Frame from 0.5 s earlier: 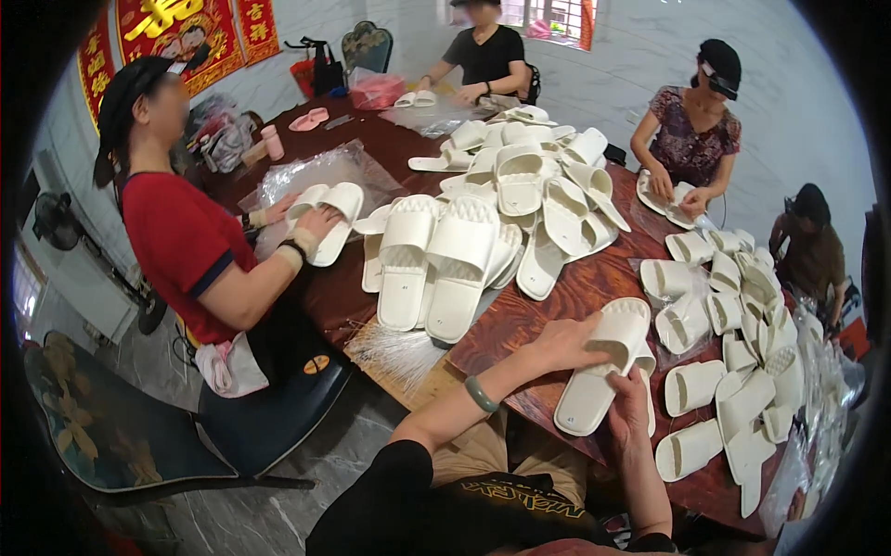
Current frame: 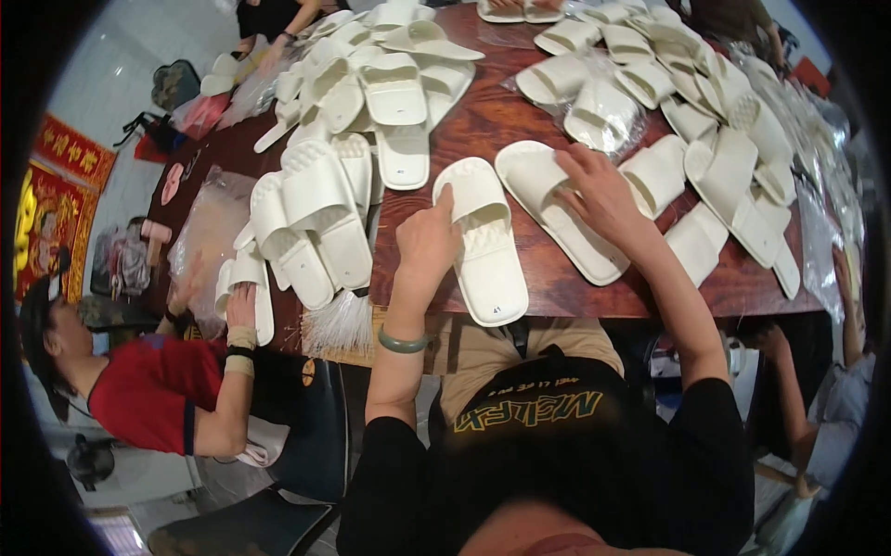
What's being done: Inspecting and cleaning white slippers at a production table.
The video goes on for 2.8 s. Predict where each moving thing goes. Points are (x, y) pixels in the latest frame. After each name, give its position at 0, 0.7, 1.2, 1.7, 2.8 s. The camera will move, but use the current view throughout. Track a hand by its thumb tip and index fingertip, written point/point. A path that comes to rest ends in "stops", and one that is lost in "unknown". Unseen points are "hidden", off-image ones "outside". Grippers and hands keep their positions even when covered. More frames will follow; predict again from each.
white slipper: (482, 240) (502, 221) (503, 220) (502, 221) (491, 221)
left hand: (451, 223)/(446, 188) (478, 205)/(461, 167) (481, 203)/(463, 166) (479, 205)/(462, 167) (482, 241)/(519, 231)
right hand: (568, 191)/(564, 154) (585, 179)/(580, 152) (575, 179)/(577, 144) (591, 185)/(569, 151) (555, 331)/(545, 333)

